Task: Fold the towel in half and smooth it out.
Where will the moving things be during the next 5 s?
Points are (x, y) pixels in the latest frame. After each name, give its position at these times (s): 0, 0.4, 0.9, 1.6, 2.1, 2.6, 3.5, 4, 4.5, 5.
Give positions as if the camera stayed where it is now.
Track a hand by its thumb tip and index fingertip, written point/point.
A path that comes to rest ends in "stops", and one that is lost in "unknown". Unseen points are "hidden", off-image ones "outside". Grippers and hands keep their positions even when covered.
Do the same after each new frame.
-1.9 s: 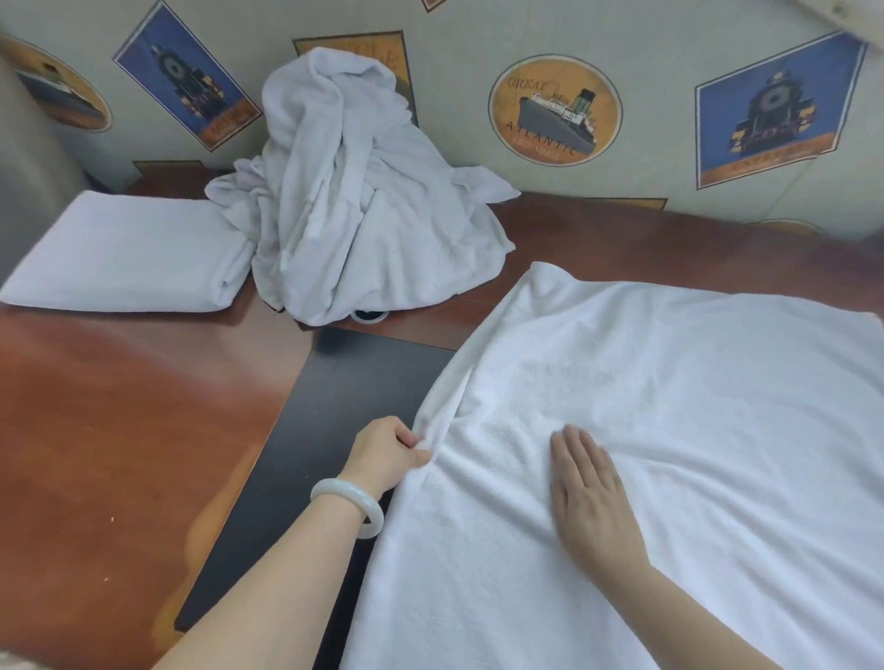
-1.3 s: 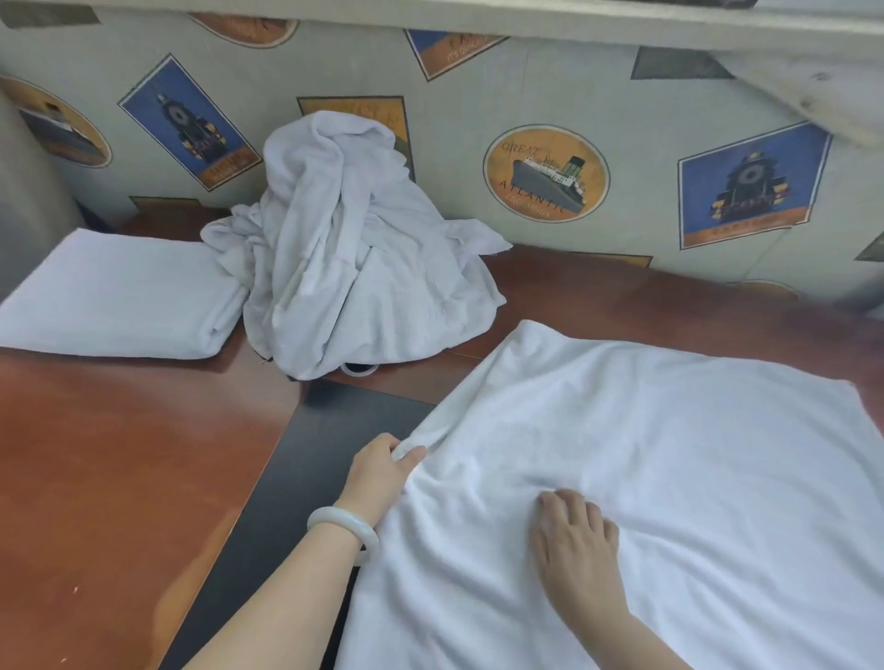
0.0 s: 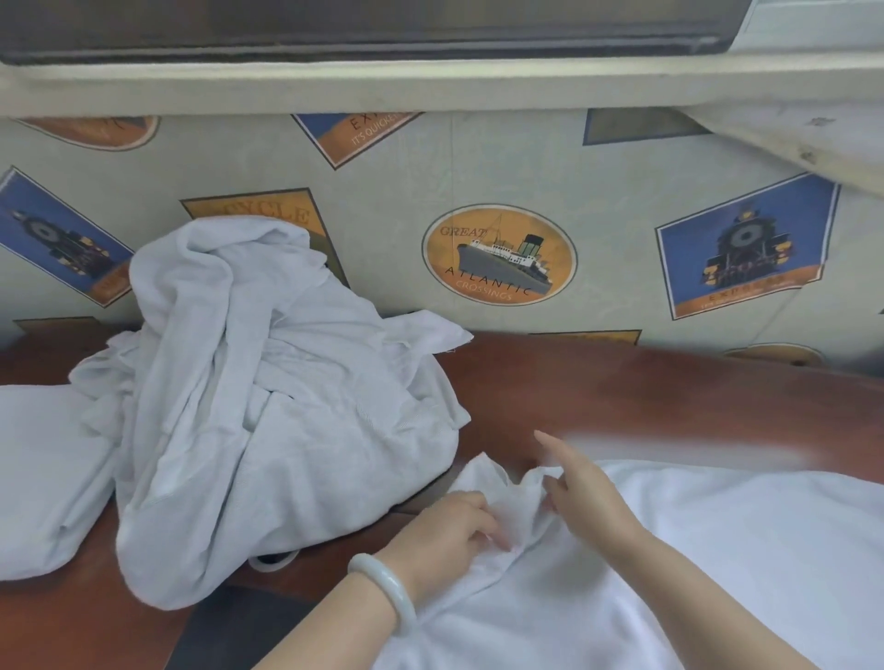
white towel: (642, 594) (634, 601) (623, 587) (569, 540) (556, 534) (543, 534) (641, 589) (634, 574) (670, 590) (651, 589)
left hand: (490, 532)/(507, 537) (474, 511)/(524, 477) (431, 464)/(448, 475) (429, 397)/(416, 389) (410, 402)/(403, 394) (388, 385)/(412, 365) (630, 546)/(591, 506) (619, 533)/(589, 491) stops
right hand: (546, 477)/(530, 437) (545, 549)/(553, 555) (527, 513)/(527, 510) (551, 423)/(567, 435) (548, 436)/(551, 434) (548, 424)/(548, 421) (793, 645)/(786, 607) outside (881, 593)/outside outside

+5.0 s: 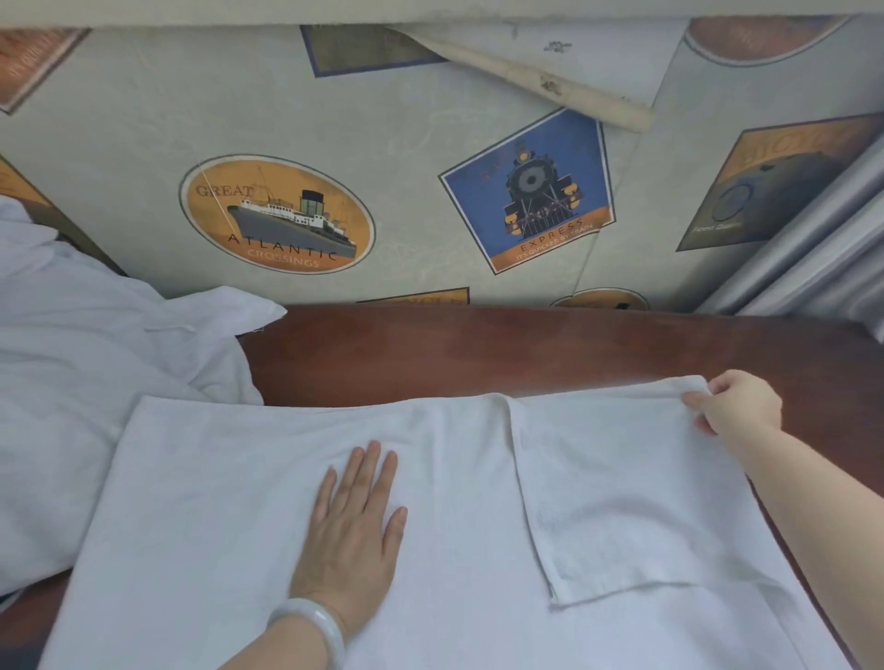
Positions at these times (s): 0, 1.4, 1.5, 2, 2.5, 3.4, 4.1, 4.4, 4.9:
white towel: (442, 553) (440, 550) (438, 544) (436, 524) (436, 536) (438, 575) outside outside outside
left hand: (394, 503)/(387, 460) (395, 506)/(386, 461) (393, 509)/(385, 460) (302, 463)/(287, 435) (258, 449)/(254, 409) (351, 570)/(349, 511) outside/(59, 662) outside outside
right hand: (687, 400)/(707, 402) (695, 398)/(698, 396) (680, 399)/(684, 380) (590, 417)/(605, 387) (605, 417)/(627, 387) (381, 558)/(397, 493) outside/(347, 668) outside/(352, 663) outside

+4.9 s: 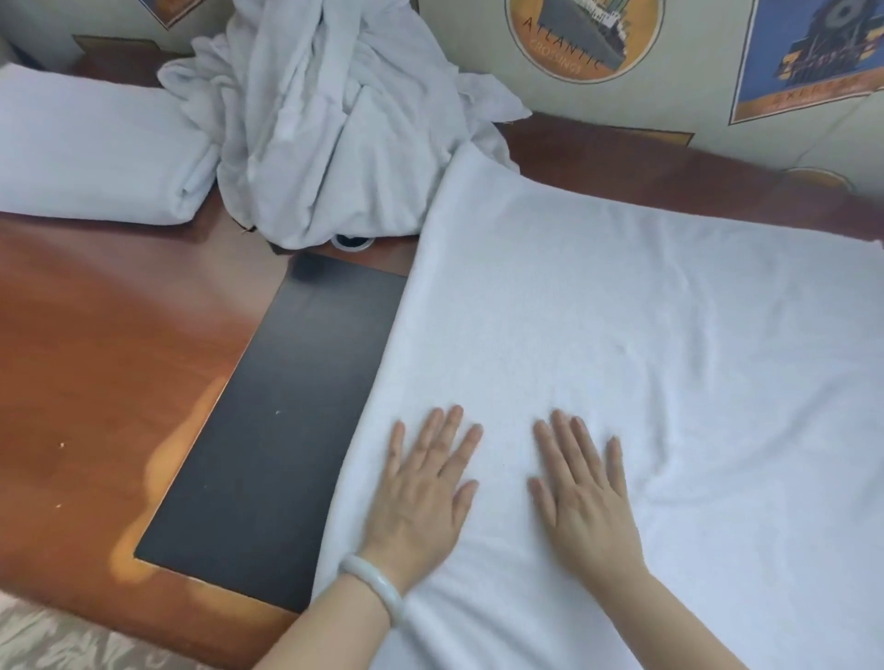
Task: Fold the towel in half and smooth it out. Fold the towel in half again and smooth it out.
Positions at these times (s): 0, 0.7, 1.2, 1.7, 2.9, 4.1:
white towel: (622, 456) (641, 439) (640, 445) (639, 455) (662, 488) (715, 501)
left hand: (467, 479)/(465, 425) (486, 350)/(482, 308) (410, 449)/(402, 398) (476, 534)/(487, 481) (747, 622)/(741, 556) outside
right hand: (533, 474)/(539, 422) (630, 397)/(655, 360) (583, 477)/(603, 431) (510, 506)/(526, 460) (795, 630)/(808, 575) outside

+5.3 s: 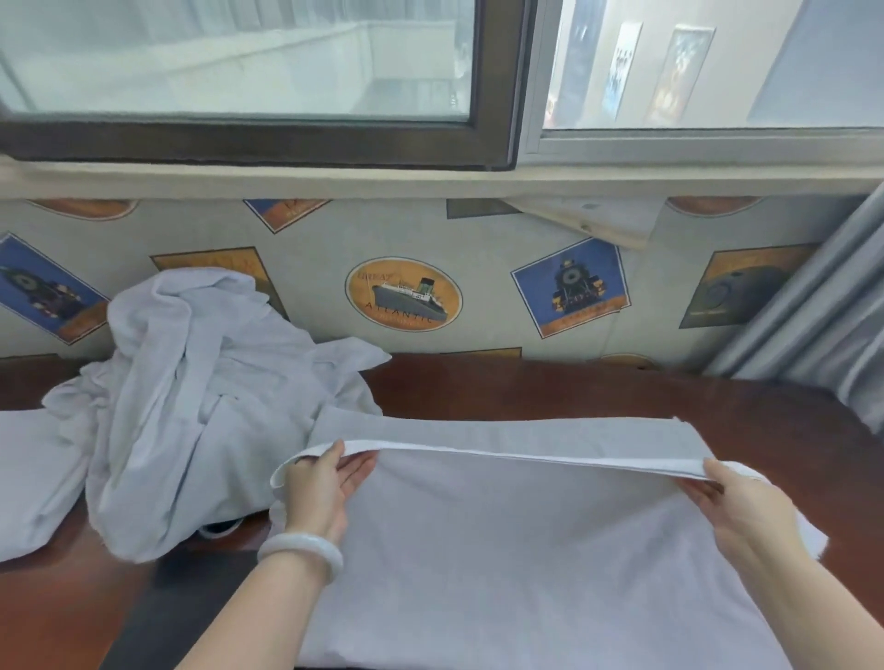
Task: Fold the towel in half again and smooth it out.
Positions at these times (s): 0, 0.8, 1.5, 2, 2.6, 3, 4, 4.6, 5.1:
white towel: (525, 546) (528, 661) (497, 663) (447, 653) (440, 640) (446, 634) outside outside outside
left hand: (344, 445)/(355, 445) (395, 656)/(382, 618) (288, 630)/(259, 628) (250, 649)/(243, 649) (261, 574)/(268, 589) (270, 558)/(270, 576) outside outside outside
right hand: (698, 459)/(703, 465) (594, 646)/(598, 606) (539, 610)/(537, 590) (575, 632)/(577, 632) (540, 560)/(530, 551) (549, 560)/(547, 545) (288, 608)/(278, 560) stops

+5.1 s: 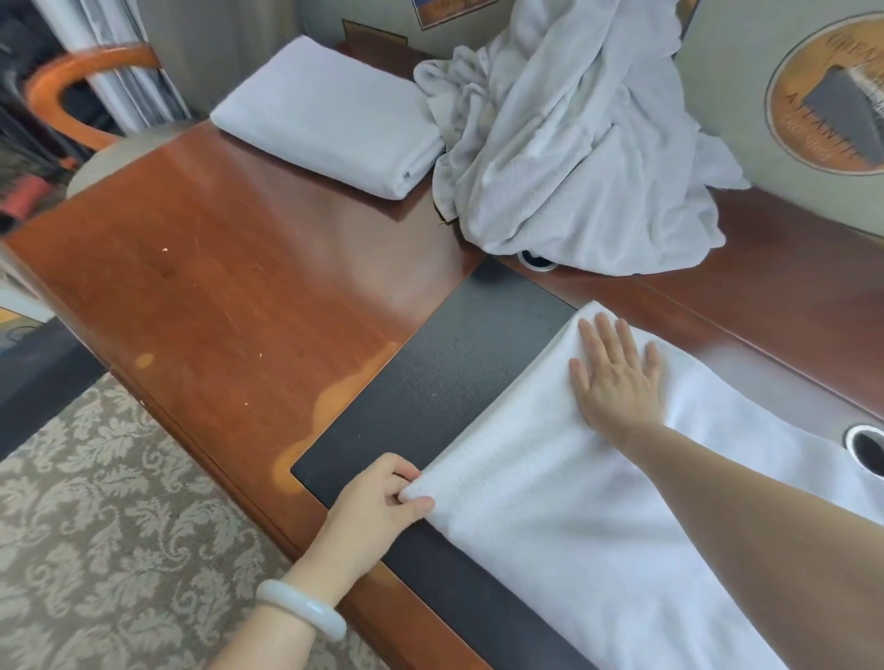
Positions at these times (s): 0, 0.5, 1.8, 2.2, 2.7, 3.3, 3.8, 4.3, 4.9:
white towel: (649, 504) (693, 531) (800, 626) (792, 628) (764, 613) (785, 600) (811, 582) (818, 577) (868, 611)
left hand: (430, 495)/(422, 483) (498, 483)/(488, 429) (585, 464)/(591, 412) (583, 465)/(590, 412) (676, 544)/(671, 478) outside outside outside outside
right hand: (581, 360)/(589, 322) (570, 335)/(582, 307) outside/(630, 658) outside outside outside outside outside outside

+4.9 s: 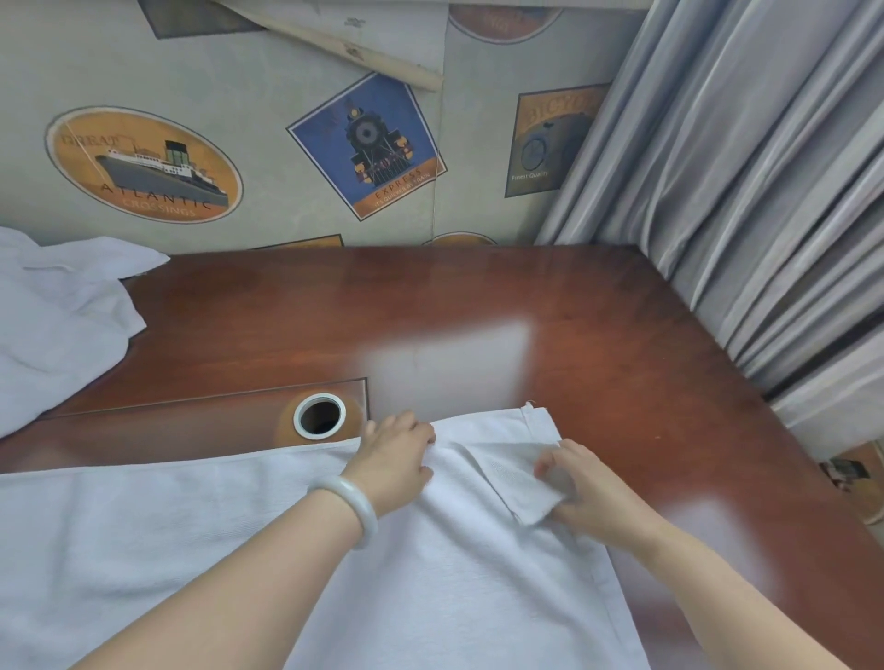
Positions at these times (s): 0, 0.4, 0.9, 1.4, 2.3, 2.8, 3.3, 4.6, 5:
white towel: (345, 560) (357, 538) (358, 549) (387, 574) (389, 597) (458, 594) (463, 562) (337, 560) (326, 558)
left hand: (429, 459)/(434, 433) (391, 423)/(375, 426) (400, 435)/(395, 412) (554, 502)/(558, 447) (545, 488)/(539, 441) (547, 423)/(530, 416) (557, 397)/(542, 377) (434, 508)/(415, 466) (417, 525)/(409, 475)
right hand: (547, 514)/(535, 482) (563, 414)/(565, 388) (548, 414)/(567, 407) (646, 661)/(649, 656) outside outside (705, 669)/(746, 652) (455, 465)/(463, 421) (507, 429)/(507, 398)

